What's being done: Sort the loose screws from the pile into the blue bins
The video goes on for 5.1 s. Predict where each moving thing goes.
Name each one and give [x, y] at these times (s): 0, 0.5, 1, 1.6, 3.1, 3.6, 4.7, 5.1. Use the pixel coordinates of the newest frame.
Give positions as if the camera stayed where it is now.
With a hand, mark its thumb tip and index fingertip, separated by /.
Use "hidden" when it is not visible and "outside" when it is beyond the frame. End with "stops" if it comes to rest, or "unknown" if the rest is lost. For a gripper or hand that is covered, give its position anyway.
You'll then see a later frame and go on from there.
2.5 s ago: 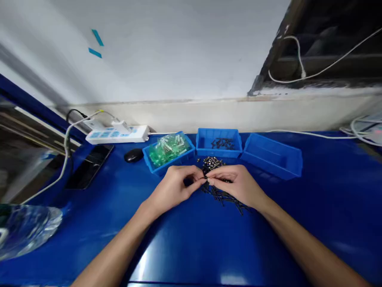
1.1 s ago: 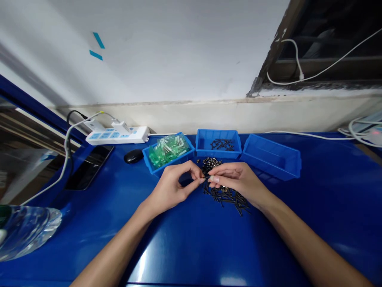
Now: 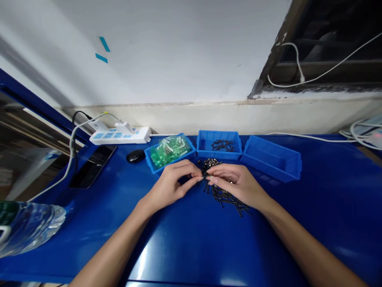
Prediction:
left hand: [202, 177]/[202, 181] [193, 185]/[196, 186] [200, 174]/[202, 176] [204, 182]/[210, 182] [204, 181]/[205, 184] [204, 177]/[204, 180] [195, 175]/[201, 177] [203, 176]/[203, 176]
right hand: [209, 181]/[204, 175] [226, 160]/[224, 143] [212, 176]/[206, 171] [220, 163]/[220, 151] [220, 165]/[219, 146] [208, 182]/[204, 178] [215, 170]/[212, 164] [208, 183]/[204, 179]

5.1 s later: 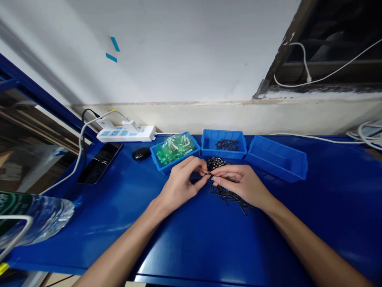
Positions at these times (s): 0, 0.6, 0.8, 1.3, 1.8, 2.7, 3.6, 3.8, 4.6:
left hand: [208, 174]/[208, 174] [205, 181]/[207, 184] [210, 183]/[211, 182] [207, 185]/[207, 181] [206, 176]/[208, 178] [208, 187]/[211, 189] [211, 175]/[212, 176] [216, 189]/[219, 184] [208, 178]/[211, 179]
right hand: [213, 181]/[208, 177] [228, 162]/[226, 149] [229, 162]/[226, 151] [229, 162]/[225, 153] [224, 166]/[220, 161] [226, 163]/[224, 151] [215, 177]/[215, 174] [225, 162]/[222, 157] [225, 164]/[221, 158]

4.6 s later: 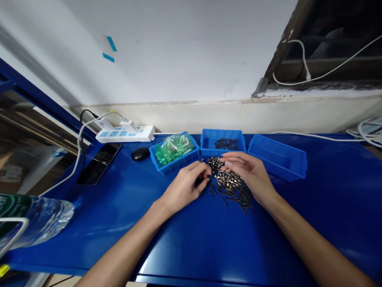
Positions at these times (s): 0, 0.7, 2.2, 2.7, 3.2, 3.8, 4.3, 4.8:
left hand: [207, 178]/[211, 179] [212, 181]/[209, 178] [211, 174]/[211, 170] [201, 183]/[210, 184] [208, 174]/[207, 176] [209, 183]/[216, 184] [205, 178]/[212, 178] [206, 175]/[207, 169]
right hand: [224, 164]/[221, 158] [216, 179]/[211, 179] [214, 175]/[213, 173] [229, 160]/[229, 144] [214, 177]/[209, 174] [228, 160]/[225, 147] [227, 162]/[223, 155] [215, 178]/[208, 175]

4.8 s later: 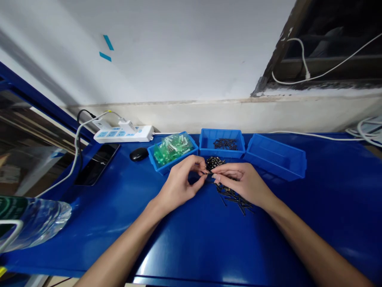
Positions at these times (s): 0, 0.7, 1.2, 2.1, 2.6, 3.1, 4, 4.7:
left hand: [205, 175]/[206, 170] [208, 188]/[207, 187] [202, 182]/[207, 185] [212, 189]/[221, 188] [211, 185]/[214, 184] [209, 179]/[211, 181] [213, 174]/[210, 172] [215, 182]/[219, 182]
right hand: [213, 179]/[207, 175] [228, 160]/[224, 149] [225, 162]/[221, 156] [227, 163]/[223, 148] [225, 163]/[222, 152] [225, 164]/[221, 155] [210, 179]/[212, 172] [255, 151]/[251, 144]

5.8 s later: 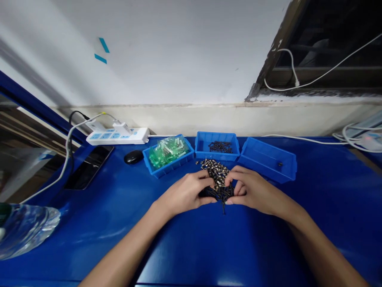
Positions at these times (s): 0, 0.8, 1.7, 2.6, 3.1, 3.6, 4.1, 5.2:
pile of loose screws: [218, 179] [210, 175] stops
left hand: [216, 201]/[213, 192] [206, 201]/[204, 191] [198, 186]/[197, 187] [189, 194]/[190, 193] [194, 189]/[194, 193] [193, 182]/[198, 186] [196, 183]/[199, 187] [185, 186]/[191, 188]
right hand: [226, 201]/[226, 190] [224, 181]/[224, 180] [240, 193]/[227, 196] [223, 160]/[225, 147] [214, 180]/[206, 178] [215, 173]/[210, 170] [215, 181]/[207, 180] [205, 181]/[197, 182]

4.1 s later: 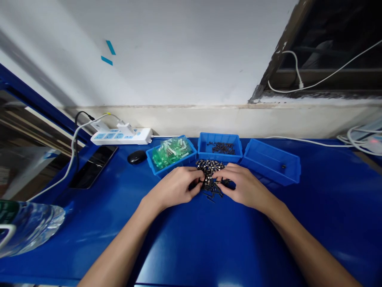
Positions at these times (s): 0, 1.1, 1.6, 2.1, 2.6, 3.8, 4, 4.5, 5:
left hand: [199, 184]/[202, 188] [188, 186]/[194, 189] [191, 187]/[195, 188] [193, 183]/[197, 183] [192, 186]/[195, 189] [194, 178]/[197, 182] [197, 175]/[199, 180] [206, 177]/[207, 179] [190, 184]/[194, 189]
right hand: [218, 182]/[210, 181] [208, 182]/[200, 183] [223, 166]/[222, 161] [224, 168]/[220, 167] [212, 180]/[204, 178] [244, 155]/[238, 150] [224, 168]/[217, 166] [209, 181]/[208, 176] [250, 148]/[258, 144]

